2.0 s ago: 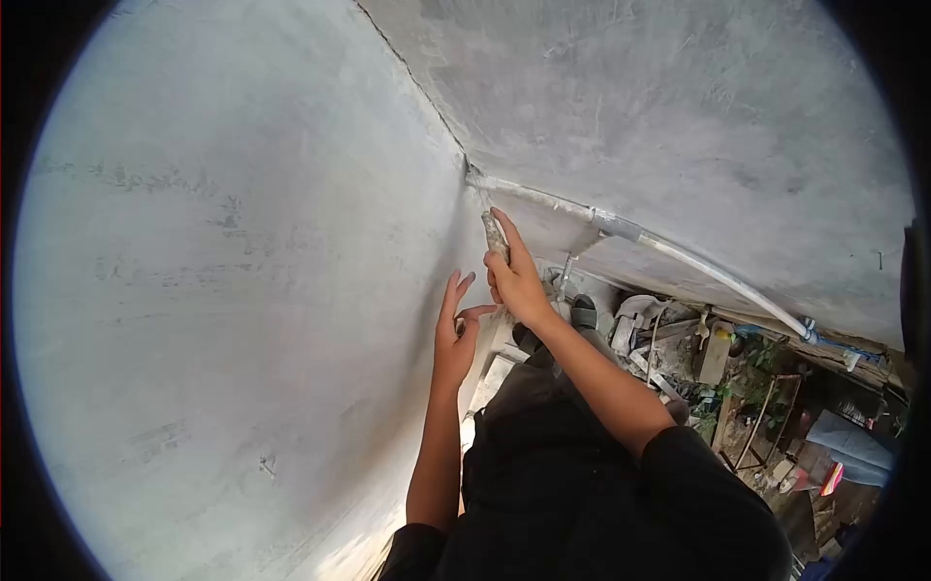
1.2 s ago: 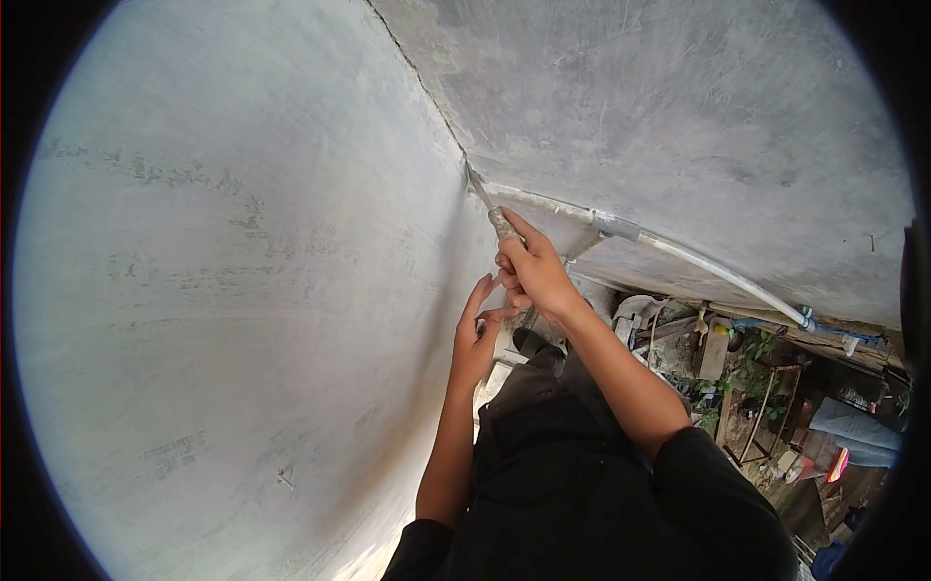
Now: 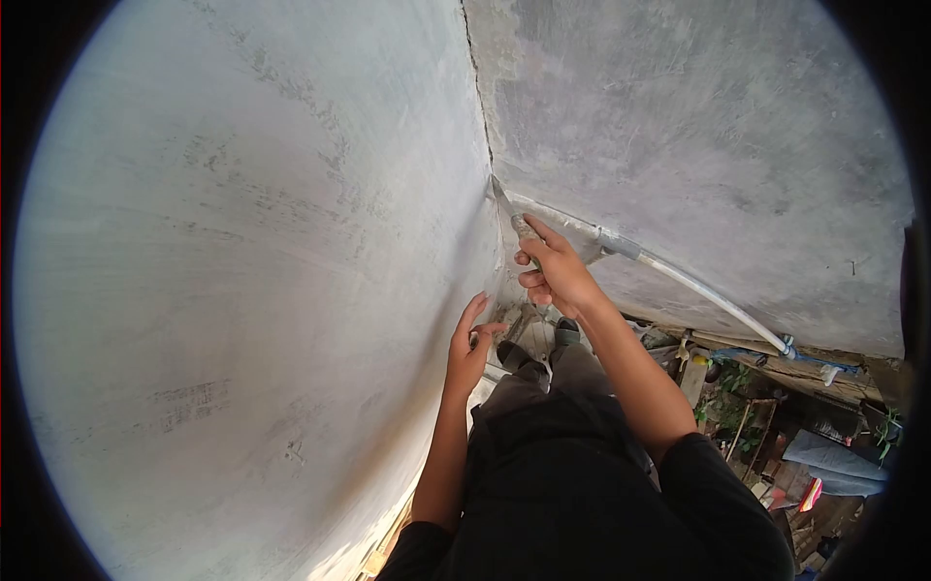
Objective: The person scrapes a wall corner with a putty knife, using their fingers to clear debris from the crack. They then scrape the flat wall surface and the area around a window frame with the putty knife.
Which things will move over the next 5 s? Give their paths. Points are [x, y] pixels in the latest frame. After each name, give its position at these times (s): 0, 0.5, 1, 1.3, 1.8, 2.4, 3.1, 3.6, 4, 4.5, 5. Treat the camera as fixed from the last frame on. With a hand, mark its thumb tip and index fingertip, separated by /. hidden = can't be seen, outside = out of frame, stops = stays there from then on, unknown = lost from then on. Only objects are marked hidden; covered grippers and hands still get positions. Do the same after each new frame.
putty knife with green handle: [519, 222] [521, 205] [527, 167] [530, 130] outside [529, 232] [519, 199] [533, 253] [531, 278] [631, 261] [658, 258]
left hand: [486, 332]/[482, 294] [489, 337]/[486, 301] [488, 335]/[488, 302] [486, 337]/[487, 305] [490, 333]/[490, 304] [491, 348]/[495, 322] [496, 353]/[500, 323] [506, 344]/[509, 317] [510, 346]/[512, 324] [516, 288]/[513, 245] [597, 252]/[591, 186]
right hand: [524, 246]/[527, 217] [522, 222]/[526, 197] [537, 159]/[507, 149] [549, 101]/[520, 131] outside [556, 256]/[546, 251] [538, 190]/[523, 198] [547, 266]/[537, 267] [539, 317]/[536, 310] [621, 298]/[630, 246] [691, 321]/[675, 281]

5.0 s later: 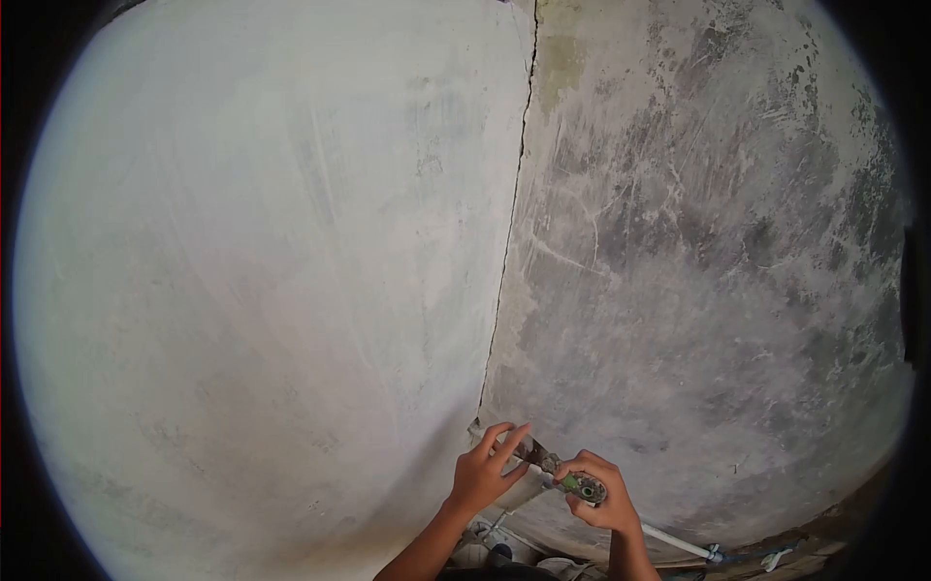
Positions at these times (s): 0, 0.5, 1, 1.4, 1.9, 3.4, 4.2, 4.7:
putty knife with green handle: [553, 465] [576, 396] [576, 334] [610, 350] [633, 349] [599, 327] [590, 331] [582, 332]
left hand: [526, 466]/[529, 429] [538, 381]/[540, 338] [549, 330]/[535, 285] [575, 342]/[570, 290] [581, 325]/[593, 286] [555, 308]/[564, 268] [545, 310]/[556, 271] [542, 311]/[554, 270]
right hand: [569, 498]/[560, 476] [592, 446]/[588, 386] [591, 386]/[589, 323] [622, 406]/[624, 344] [644, 402]/[648, 343] [614, 381]/[614, 319] [600, 389]/[602, 324] [588, 388]/[593, 324]

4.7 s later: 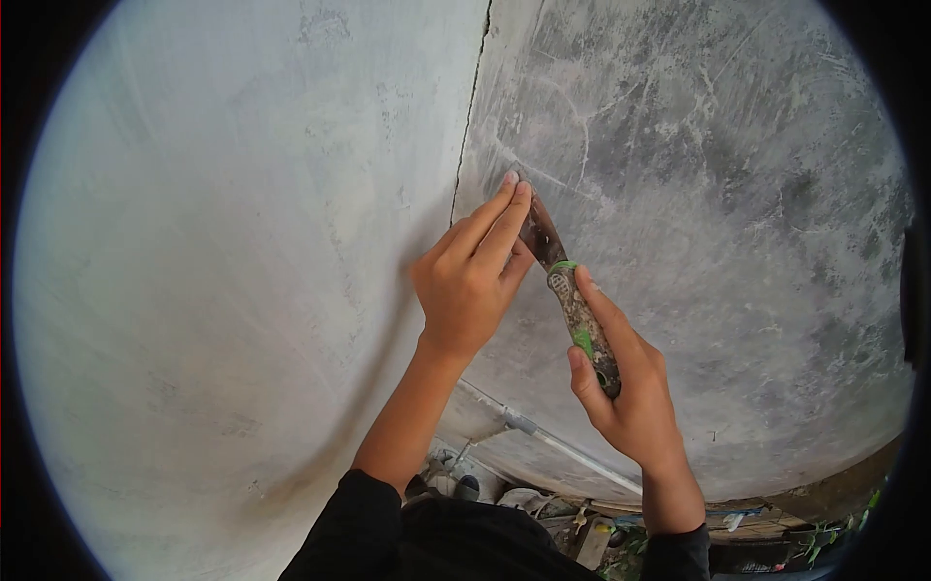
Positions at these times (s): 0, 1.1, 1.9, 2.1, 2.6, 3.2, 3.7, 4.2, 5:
putty knife with green handle: [563, 277] [566, 278] [545, 246] [541, 237] [550, 247] [537, 257] [526, 250] [536, 259] [532, 255]
left hand: [507, 241]/[526, 189] [511, 269]/[510, 201] [506, 261]/[490, 180] [496, 253]/[484, 170] [503, 258]/[492, 176] [500, 256]/[488, 171] [490, 263]/[485, 175] [496, 271]/[489, 184] [489, 259]/[482, 171]
right hand: [567, 353]/[579, 269] [584, 347]/[584, 265] [553, 323]/[567, 246] [551, 310]/[562, 237] [551, 321]/[567, 248] [531, 330]/[554, 255] [523, 326]/[545, 251] [536, 341]/[556, 267] [529, 330]/[549, 254]

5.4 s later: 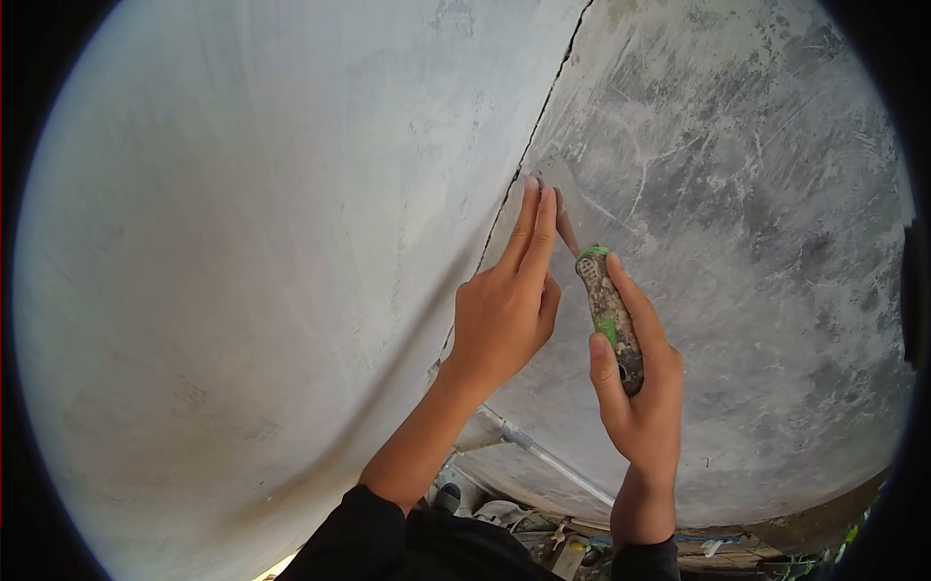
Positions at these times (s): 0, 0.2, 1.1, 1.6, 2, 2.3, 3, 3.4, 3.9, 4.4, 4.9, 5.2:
putty knife with green handle: [592, 263] [597, 234] [637, 188] [678, 178] [722, 121] [739, 74] [778, 49] [821, 56] [616, 234] [629, 153] [667, 77] [527, 281]
left hand: [533, 277]/[542, 190] [537, 273]/[540, 182] [565, 244]/[577, 142] [585, 245]/[609, 141] [586, 253]/[616, 152] [554, 365]/[589, 298] [499, 431]/[524, 384] [491, 438]/[511, 394] [455, 451]/[466, 407] [465, 459]/[479, 417] [475, 460]/[493, 434] [454, 462]/[467, 439]
right hand: [596, 337]/[615, 262] [614, 307]/[626, 226] [662, 259]/[660, 194] [694, 236]/[693, 170] [737, 181]/[719, 128] [783, 131]/[754, 95] [834, 101]/[790, 71] unknown

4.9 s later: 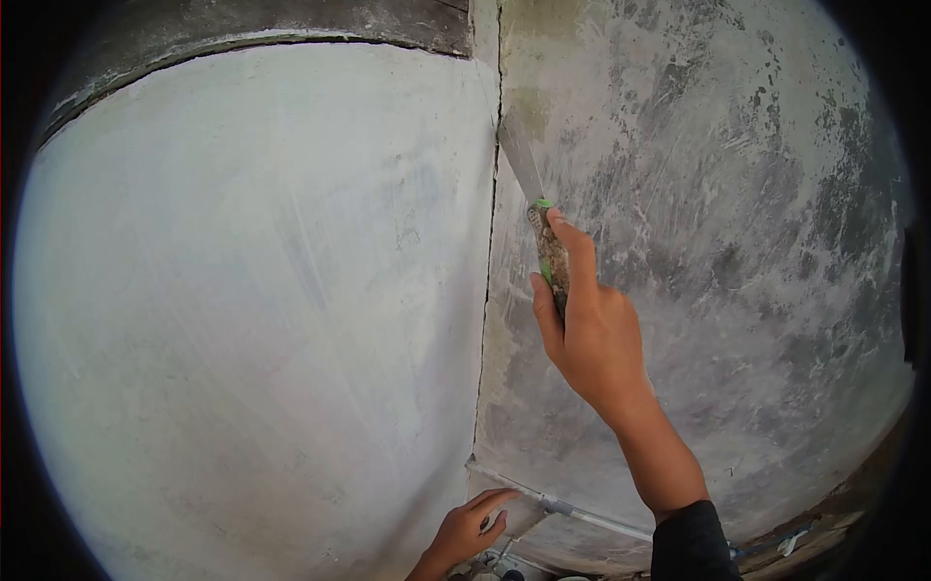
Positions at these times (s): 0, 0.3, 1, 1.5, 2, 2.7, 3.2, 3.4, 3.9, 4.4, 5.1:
putty knife with green handle: [541, 214] [513, 370] [500, 491] [535, 377] [539, 361] [529, 359] [536, 366] [531, 376] [521, 389] [551, 494] [568, 473]
left hand: [506, 517]/[517, 493] [490, 523]/[498, 503] [479, 535]/[488, 517] [498, 434]/[485, 385] [524, 380]/[499, 329] [478, 457]/[468, 411] [480, 489]/[476, 449] [474, 503]/[471, 464] [470, 512]/[471, 478] [496, 437]/[528, 404] [544, 484]/[537, 447]
right hand: [541, 288]/[560, 223] [505, 419]/[526, 383] [509, 517]/[508, 491] [547, 418]/[551, 383] [590, 401]/[566, 416] [580, 406]/[550, 422] [582, 413]/[556, 426] [567, 414]/[545, 430] [546, 425]/[534, 436] [573, 505]/[562, 521] [585, 478]/[590, 470]

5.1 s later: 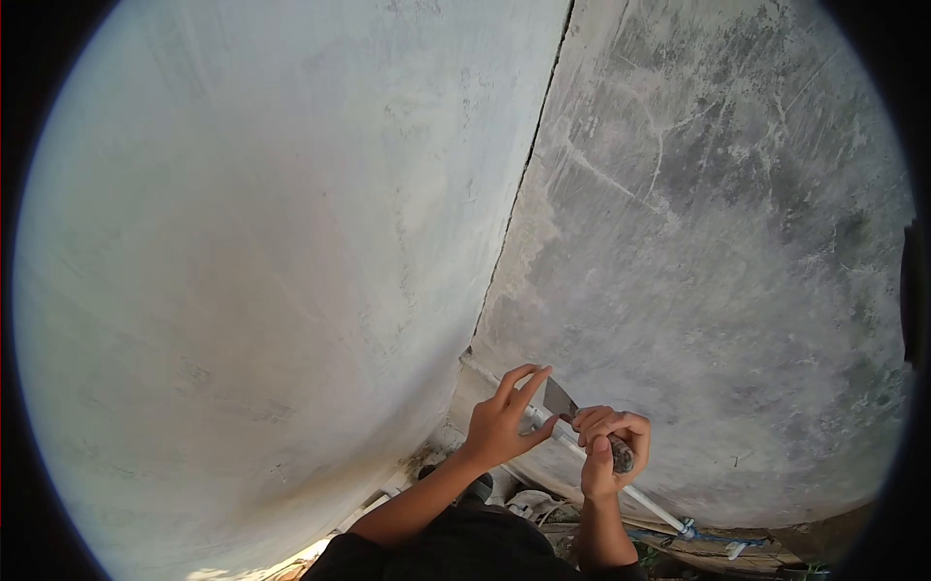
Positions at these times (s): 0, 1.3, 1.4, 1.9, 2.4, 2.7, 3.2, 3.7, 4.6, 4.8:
putty knife with green handle: [585, 423] [608, 259] [607, 258] [606, 255] [595, 253] [605, 259] [585, 253] [595, 267] [581, 277] [580, 279]
left hand: [547, 416]/[550, 371] [560, 278]/[550, 191] [557, 272]/[548, 189] [559, 264]/[549, 177] [562, 255]/[542, 173] [569, 258]/[548, 174] [557, 254]/[538, 169] [564, 270]/[547, 181] [538, 271]/[544, 181] [540, 273]/[548, 188]
right hand: [603, 436]/[611, 425] [623, 296]/[613, 233] [618, 292]/[611, 231] [609, 289]/[613, 225] [600, 301]/[606, 231] [606, 296]/[611, 231] [582, 295]/[594, 224] [597, 307]/[605, 242] [576, 313]/[596, 249] [576, 318]/[600, 253]

